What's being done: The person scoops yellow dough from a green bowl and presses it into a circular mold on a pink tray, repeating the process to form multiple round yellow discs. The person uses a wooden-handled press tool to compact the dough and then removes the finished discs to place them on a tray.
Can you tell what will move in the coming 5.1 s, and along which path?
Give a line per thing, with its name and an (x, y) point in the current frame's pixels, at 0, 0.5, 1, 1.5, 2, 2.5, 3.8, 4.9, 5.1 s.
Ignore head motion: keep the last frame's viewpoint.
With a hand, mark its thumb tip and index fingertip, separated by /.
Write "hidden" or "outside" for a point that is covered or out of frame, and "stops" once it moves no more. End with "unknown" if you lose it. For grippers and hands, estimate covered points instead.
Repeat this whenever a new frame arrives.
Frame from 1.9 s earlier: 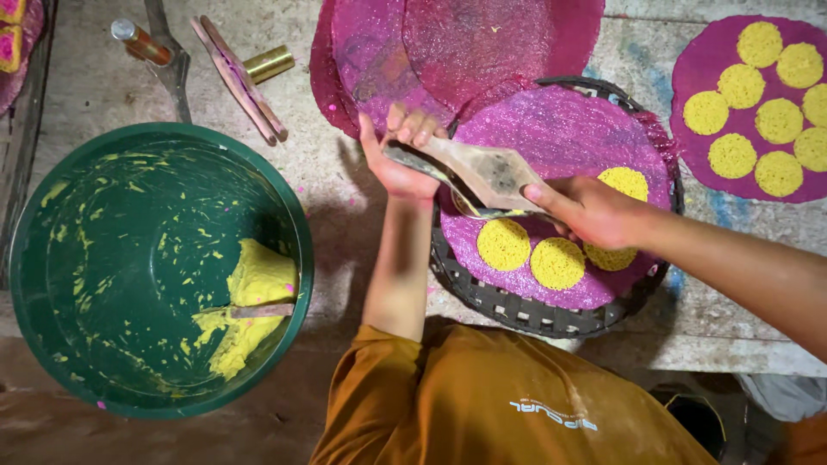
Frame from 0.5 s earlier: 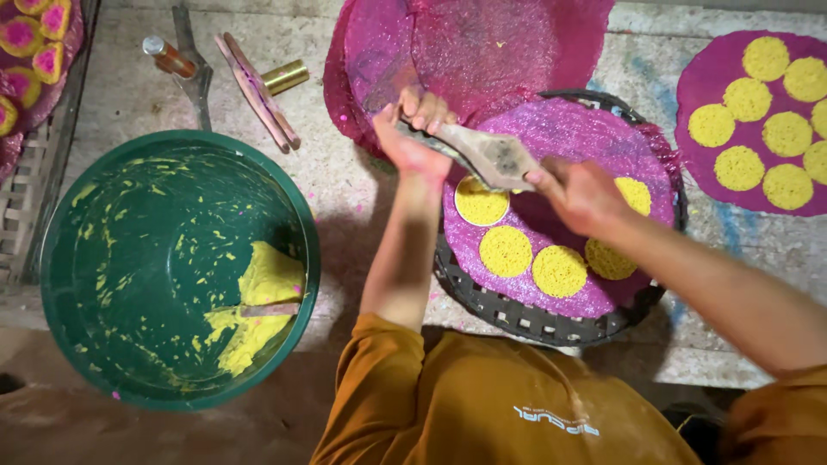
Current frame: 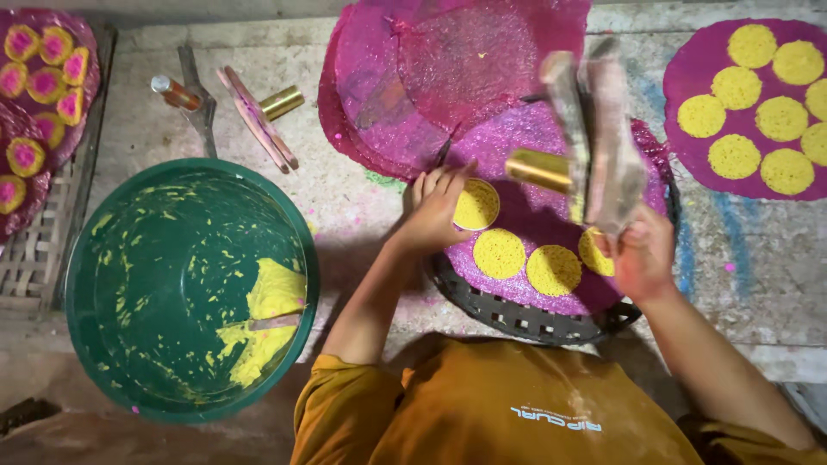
wooden-handled dough press with brass cylinder: (592, 161) (791, 262) (596, 429) outside outside (49, 429) (95, 392) (45, 425) (71, 405)
white ring mold: (473, 204) (549, 204) (533, 218) stops
wooden dough spatula: (274, 322) (274, 322) (274, 322) (274, 322) (274, 322) (211, 338) (146, 353) (60, 414) (53, 433)
left hand: (472, 236)/(469, 164) (544, 240)/(567, 158) (620, 457)/(617, 424) (388, 443)/(398, 426) outside (73, 405)/(29, 403) (124, 400)/(76, 366) (69, 426)/(1, 407) (117, 409)/(38, 380)
right hand: (644, 232)/(603, 225) (798, 349)/(728, 321) outside/(694, 406) outside (74, 332)/(28, 355) (204, 365)/(223, 346) (136, 370)/(147, 349) (71, 429)/(65, 421) (61, 449)/(55, 442)

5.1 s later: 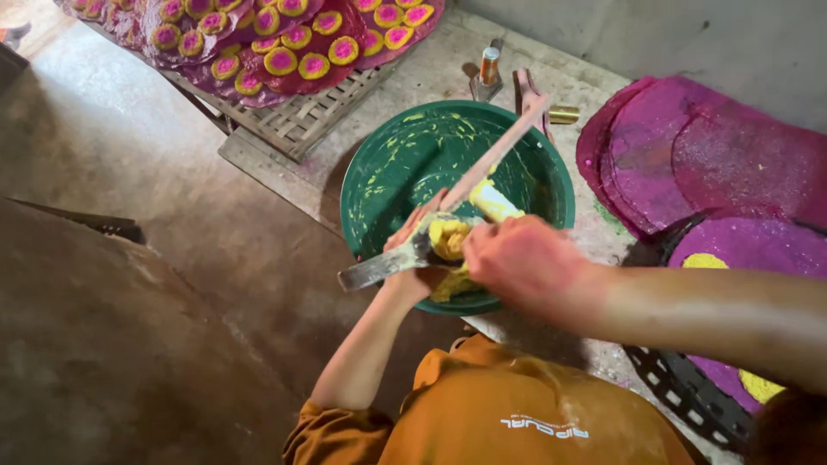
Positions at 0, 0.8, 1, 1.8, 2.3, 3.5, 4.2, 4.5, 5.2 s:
wooden-handled dough press with brass cylinder: (442, 230) (403, 193) (409, 182) (823, 360) outside outside outside outside outside
wooden dough spatula: (460, 240) (468, 198) (453, 216) (516, 250) (556, 272) stops
left hand: (463, 256)/(445, 196) (425, 197)/(403, 156) (424, 191)/(381, 153) (720, 380)/(736, 348) outside outside (826, 230)/outside (816, 236)/outside (823, 222)/outside
right hand: (496, 256)/(490, 248) (506, 239)/(498, 214) (490, 246)/(482, 220) outside outside outside outside outside outside

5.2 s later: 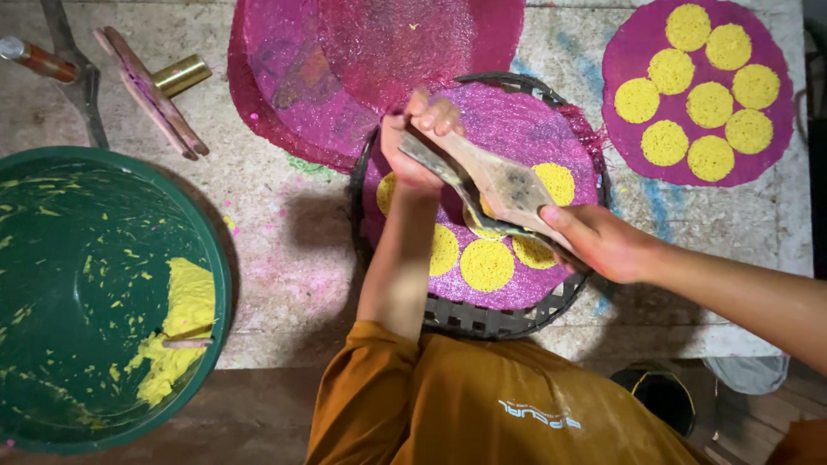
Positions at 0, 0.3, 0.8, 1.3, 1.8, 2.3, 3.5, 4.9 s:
wooden-handled dough press with brass cylinder: (499, 189) (511, 177) (510, 186) (644, 204) (738, 234) (703, 240) (504, 264) (487, 222)
white ring mold: (488, 214) (488, 214) (488, 214) (507, 227) (480, 266) stops
black woven tray with pink mesh liner: (481, 205) (481, 205) (481, 205) (481, 205) (480, 196) (494, 217) (483, 205) (483, 205)
left hand: (406, 122)/(417, 119) (413, 115)/(423, 114) (422, 114)/(460, 95) (474, 251)/(515, 185) (404, 109)/(383, 85) (400, 273)/(392, 250) (394, 172)/(460, 165) (389, 155)/(405, 175)
right hand: (552, 210)/(553, 252) (561, 198)/(565, 236) (555, 220)/(534, 210) (685, 282)/(630, 259) (762, 317)/(683, 269) (733, 323)/(655, 280) (556, 283)/(548, 322) (520, 239)/(531, 246)

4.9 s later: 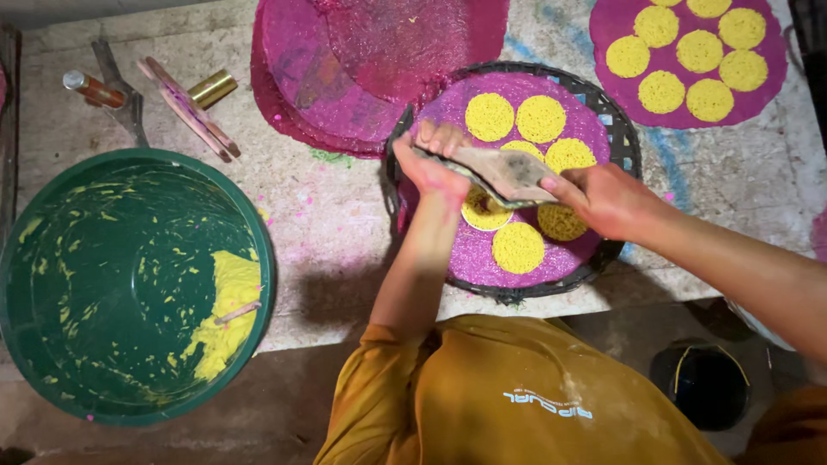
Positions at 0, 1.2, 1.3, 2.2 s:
wooden-handled dough press with brass cylinder: (507, 176) (604, 151) (623, 162) (702, 177)
left hand: (405, 127)/(422, 143) (484, 233)/(481, 170) (499, 237)/(491, 164) (483, 229)/(449, 161)
right hand: (540, 184)/(554, 196) (646, 204)/(604, 211) (664, 217)/(615, 215) (745, 232)/(683, 226)

